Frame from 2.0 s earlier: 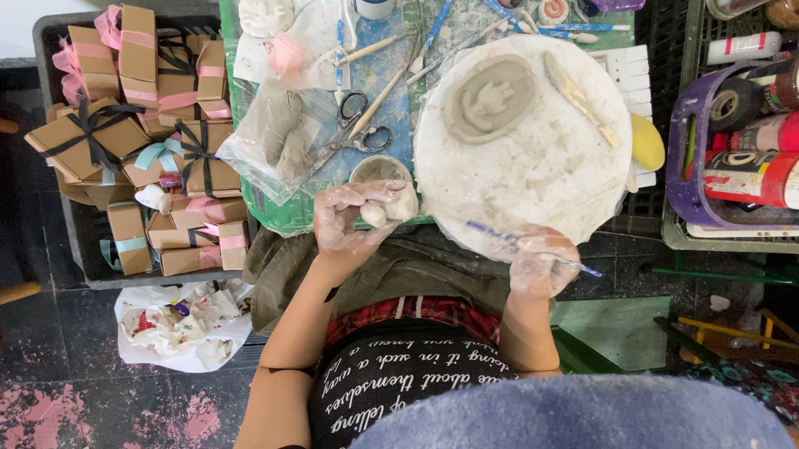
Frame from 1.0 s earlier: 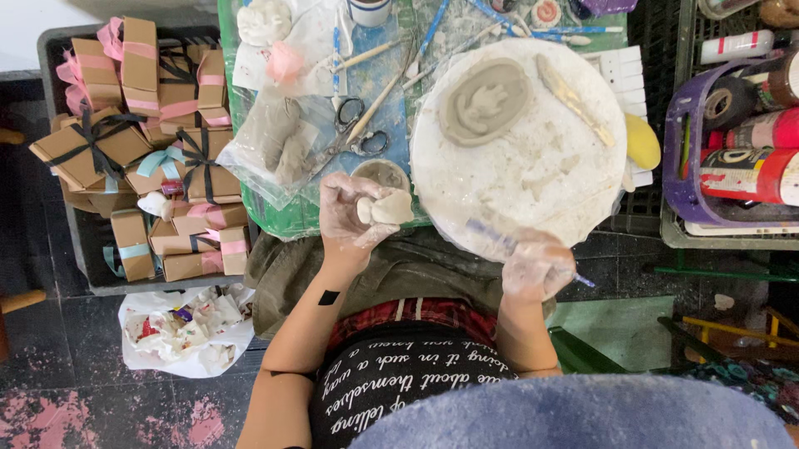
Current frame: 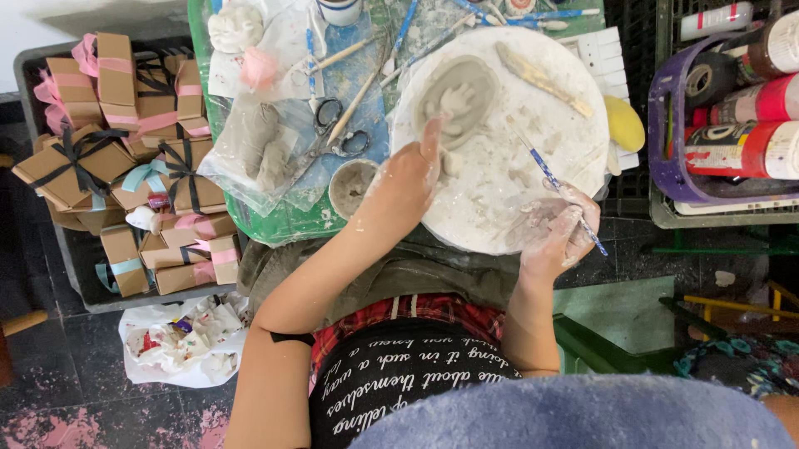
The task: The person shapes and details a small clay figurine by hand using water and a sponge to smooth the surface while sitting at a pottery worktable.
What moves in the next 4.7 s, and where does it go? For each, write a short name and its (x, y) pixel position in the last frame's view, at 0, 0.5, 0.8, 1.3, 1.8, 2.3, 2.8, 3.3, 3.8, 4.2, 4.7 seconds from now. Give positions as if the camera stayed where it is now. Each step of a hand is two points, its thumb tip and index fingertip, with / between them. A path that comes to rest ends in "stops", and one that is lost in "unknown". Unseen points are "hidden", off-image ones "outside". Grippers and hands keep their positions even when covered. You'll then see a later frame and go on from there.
small clay figurine: (446, 163) (446, 162) (447, 172) (456, 196) (454, 200) (452, 199) (451, 208) (455, 205) (446, 206) (451, 232) (435, 200)
blue-handled paintbrush: (557, 187) (552, 190) (552, 191) (548, 187) (542, 188) (530, 189) (519, 162) stops
left hand: (432, 171)/(435, 114) (439, 185)/(429, 119) (418, 196)/(403, 139) (432, 208)/(454, 177) (458, 223)/(440, 174) (460, 228)/(444, 169) (450, 227)/(442, 185) (449, 230)/(447, 176) (442, 224)/(444, 190) (445, 249)/(459, 217) (430, 213)/(434, 186)
right hand: (573, 209)/(566, 193) (569, 205)/(558, 189) (570, 205)/(558, 190) (570, 207)/(560, 190) (558, 207)/(552, 190) (541, 210)/(537, 191) (462, 253)/(496, 194) (465, 221)/(473, 201) (466, 226)/(476, 208) (473, 245)/(473, 216) (632, 132)/(651, 102)

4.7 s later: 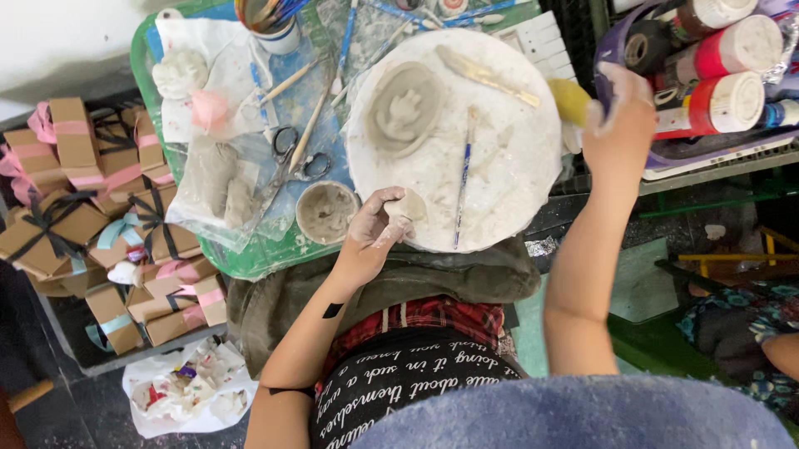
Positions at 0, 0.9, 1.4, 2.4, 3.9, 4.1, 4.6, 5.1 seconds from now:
small clay figurine: (406, 207) (417, 180) (425, 186) (423, 196) (429, 205) (426, 200) (437, 207) (434, 198)
yellow sponge: (571, 101) (486, 151) (483, 157) (481, 189) (479, 223) (480, 217) (492, 217) (486, 223)
left hand: (403, 221)/(403, 193) (414, 194)/(412, 166) (422, 201)/(420, 169) (433, 214)/(425, 179) (439, 222)/(433, 190) (438, 221)/(431, 187) (442, 224)/(439, 190) (442, 218)/(438, 185)
right hand: (585, 107)/(596, 75) (497, 160)/(501, 135) (476, 159)/(501, 123) (467, 199)/(487, 168) (473, 214)/(462, 208) (473, 210)/(464, 205) (479, 208)/(469, 205) (472, 204)/(469, 201)

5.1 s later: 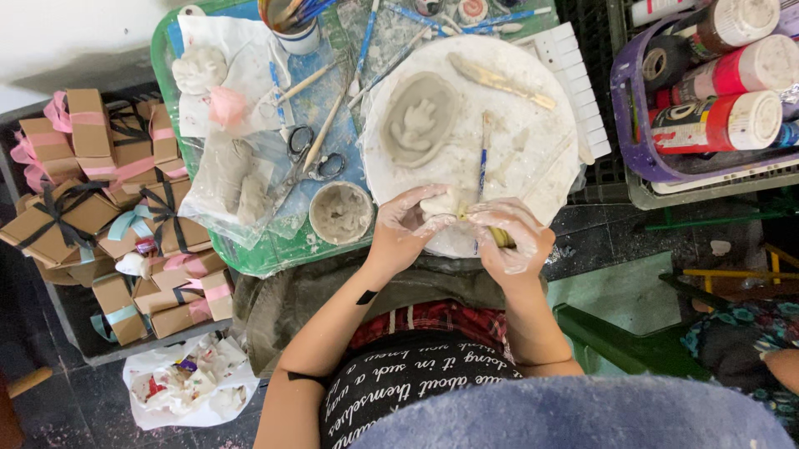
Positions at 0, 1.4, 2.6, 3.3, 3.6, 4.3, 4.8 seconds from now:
yellow sponge: (497, 232) (505, 225) (502, 231) (501, 217) (507, 227) (507, 228) (526, 231)
right hand: (482, 212)/(479, 209) (481, 215)/(482, 209) (480, 220)/(482, 211) (478, 210)/(483, 201) (484, 221)/(487, 214) (482, 223)/(487, 217) (508, 218)/(515, 219)

